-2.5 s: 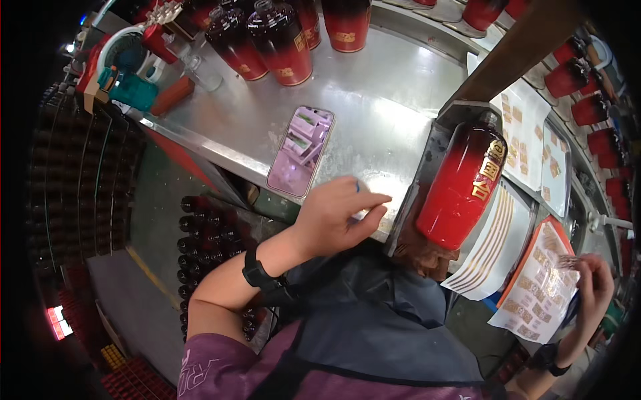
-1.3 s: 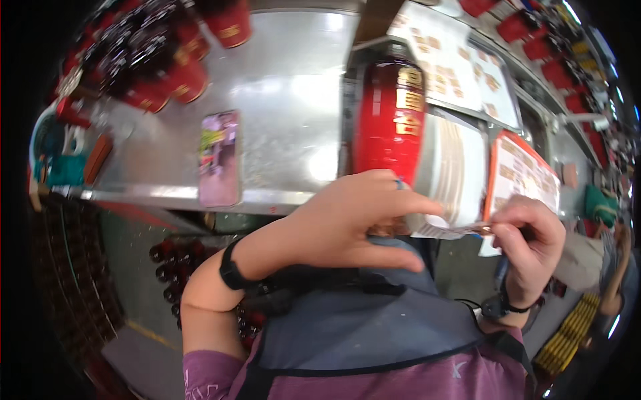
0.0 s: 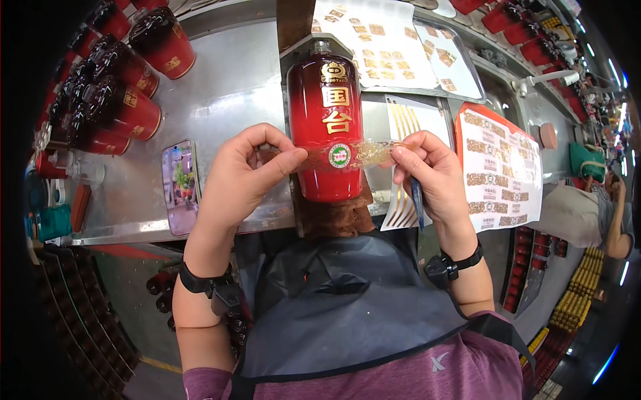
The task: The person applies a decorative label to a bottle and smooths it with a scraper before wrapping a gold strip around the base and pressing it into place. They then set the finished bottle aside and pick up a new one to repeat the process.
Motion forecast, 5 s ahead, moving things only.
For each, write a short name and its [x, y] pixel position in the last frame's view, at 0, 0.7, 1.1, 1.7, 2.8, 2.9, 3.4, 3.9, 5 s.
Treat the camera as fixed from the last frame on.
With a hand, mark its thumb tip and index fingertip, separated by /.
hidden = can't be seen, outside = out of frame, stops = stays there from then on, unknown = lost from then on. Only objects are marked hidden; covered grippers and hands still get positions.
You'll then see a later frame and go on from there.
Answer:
gold decorative label with green emblem: [340, 155] [338, 152] [338, 153] [362, 149] [340, 155] [339, 156] [334, 155] [327, 156] [308, 153]
blue scraper: [417, 200] [412, 199] [409, 198] [416, 188] [400, 192] [402, 191] [393, 192] [392, 193] [381, 192]
left hand: [300, 154]/[292, 155] [298, 149]/[292, 150] [298, 151]/[292, 152] [315, 150]/[303, 141] [343, 211]/[290, 105] [341, 206]/[289, 103] [319, 149]/[289, 103] [351, 210]/[292, 97] [321, 145]/[289, 101]
right hand: [399, 149]/[399, 149] [394, 149]/[394, 147] [391, 150]/[389, 149] [402, 146]/[401, 134] [364, 151]/[361, 109] [366, 148]/[362, 110] [354, 149]/[351, 114] [358, 144]/[349, 117] [360, 140]/[347, 119]

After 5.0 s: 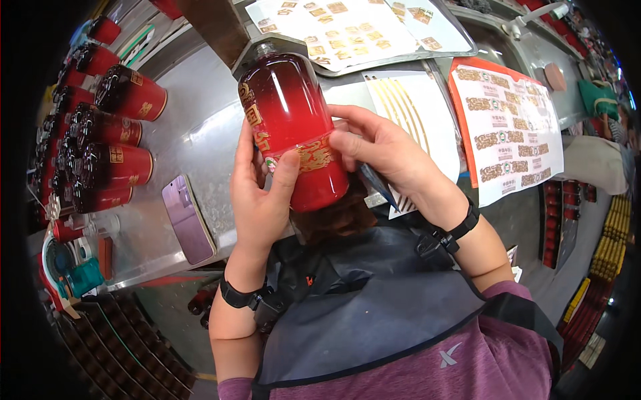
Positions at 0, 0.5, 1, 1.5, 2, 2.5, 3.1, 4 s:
gold decorative label with green emblem: [285, 161] [288, 161] [292, 160] [283, 169] [288, 165] [328, 149] [319, 154] [322, 144]
blue scraper: [375, 182] [336, 139] [357, 141] [349, 157] [350, 149] [401, 98] [411, 120] [429, 119]
left hand: [293, 151]/[255, 113] [280, 150]/[267, 114] [267, 150]/[265, 121] [289, 182]/[256, 125] [325, 195]/[244, 122] [334, 200]/[252, 120] [289, 154]/[268, 111] [346, 197]/[261, 116]
right hand: [334, 133]/[322, 112] [343, 139]/[335, 112] [361, 137]/[349, 120] [358, 140]/[348, 123] [357, 125]/[347, 108] [401, 102]/[393, 83] [412, 120]/[403, 96] [431, 107]/[418, 77]

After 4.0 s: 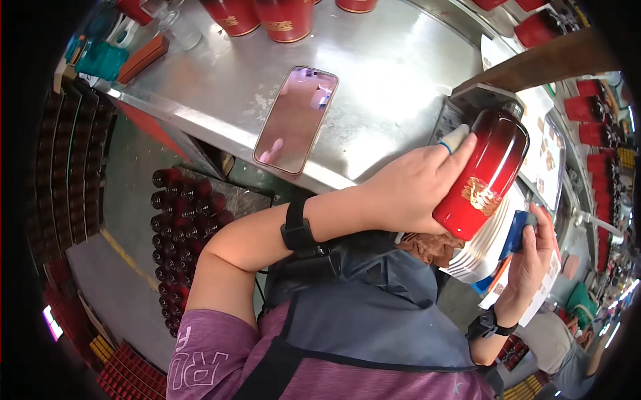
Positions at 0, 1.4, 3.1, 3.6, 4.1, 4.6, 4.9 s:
blue scraper: [518, 233] [502, 238] [485, 240] stops
left hand: [452, 236]/[467, 133] [469, 188]/[455, 127] [469, 178]/[458, 127] [468, 175]/[458, 127] [467, 194]/[458, 128] [472, 196]/[462, 128] [471, 197]/[460, 127]
right hand: [527, 230]/[534, 206] [517, 224]/[515, 205] [488, 198]/[497, 170] [489, 198]/[498, 170] [490, 198]/[498, 171] [484, 201]/[500, 170] [484, 201]/[500, 171]

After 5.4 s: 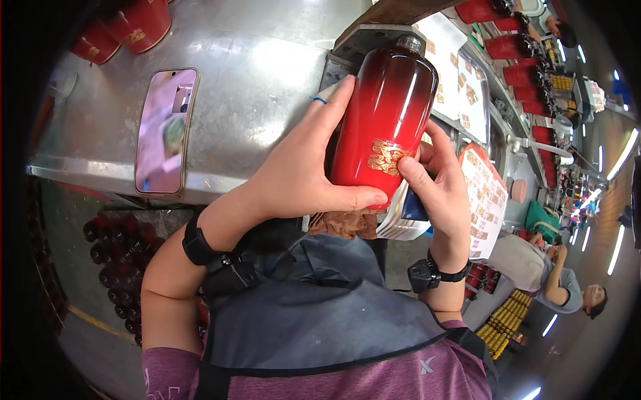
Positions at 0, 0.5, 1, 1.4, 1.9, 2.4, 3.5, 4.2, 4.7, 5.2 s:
gold decorative label with green emblem: [392, 159] [404, 154] [406, 154] [401, 154] [388, 155] [384, 162] [388, 159] [377, 161] [382, 157] [378, 156]
blue scraper: [415, 205] [424, 203] [423, 201] [451, 152] [412, 181] [407, 174] [383, 198] [395, 170] [394, 189] [401, 184]
left hand: [374, 198]/[345, 82] [384, 163]/[354, 80] [385, 172]/[350, 78] [385, 172]/[349, 79] [371, 220]/[354, 82] [368, 206]/[361, 82] [363, 205]/[361, 84] [367, 198]/[385, 97] [350, 201]/[357, 87] [347, 201]/[350, 80]
right hand: [394, 159]/[411, 117] [414, 156]/[423, 117] [432, 151]/[429, 121] [448, 156]/[462, 126] [428, 197]/[420, 172] [408, 214]/[402, 179] [412, 208]/[409, 180] [408, 205]/[398, 172] [417, 207]/[415, 180] [412, 213]/[408, 186]

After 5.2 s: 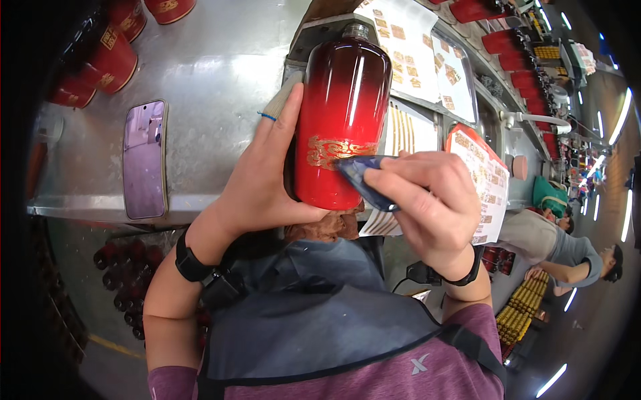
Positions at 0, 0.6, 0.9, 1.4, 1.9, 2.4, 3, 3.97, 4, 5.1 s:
gold decorative label with green emblem: [343, 153] [343, 154] [338, 153] [347, 152] [337, 158] [339, 156] [337, 153] [352, 151] [343, 152] [358, 155]
blue scraper: [365, 179] [346, 192] [356, 173] [336, 189] [377, 168] [342, 224] [353, 183] [364, 180] [369, 169] [364, 186]
left hand: [322, 203]/[298, 83] [323, 202]/[301, 82] [325, 203]/[302, 84] [327, 204]/[306, 86] [336, 203]/[312, 90] [326, 197]/[302, 85] [325, 204]/[299, 87] [348, 203]/[312, 86] [347, 203]/[310, 88] [327, 203]/[301, 85]
right hand: [383, 208]/[369, 181] [375, 210]/[357, 186] [383, 207]/[365, 172] [376, 203]/[359, 169] [392, 191]/[382, 163] [370, 238]/[350, 219] [385, 199]/[372, 170] [394, 195]/[373, 164] [393, 192]/[372, 160] [391, 210]/[375, 178]

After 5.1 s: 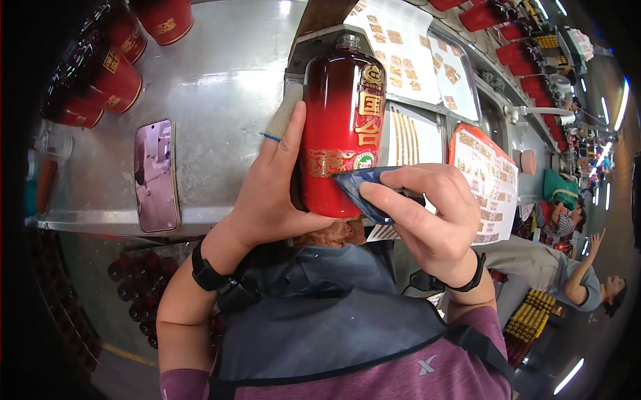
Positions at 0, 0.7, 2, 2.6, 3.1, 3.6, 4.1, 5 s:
red and black bottle with gold characters: [343, 130] [338, 130] [341, 131] [342, 130] [339, 129] [330, 129] [332, 126] [320, 130]
gold decorative label with green emblem: [361, 162] [352, 164] [363, 164] [341, 165] [359, 164] [337, 162] [311, 158] [314, 162]
blue scraper: [367, 192] [390, 173] [366, 206] [358, 181] [356, 230] [406, 165] [412, 158] [414, 146]
left hand: [334, 210]/[300, 99] [325, 208]/[295, 96] [332, 209]/[312, 106] [332, 210]/[315, 106] [327, 211]/[298, 103] [317, 207]/[299, 102] [323, 202]/[305, 104] [322, 206]/[320, 124]
right hand: [394, 214]/[376, 184] [404, 189]/[391, 163] [386, 230]/[364, 202] [381, 210]/[363, 180] [369, 230]/[364, 204] [399, 168]/[403, 152] [399, 160]/[401, 148] [397, 159]/[399, 145]

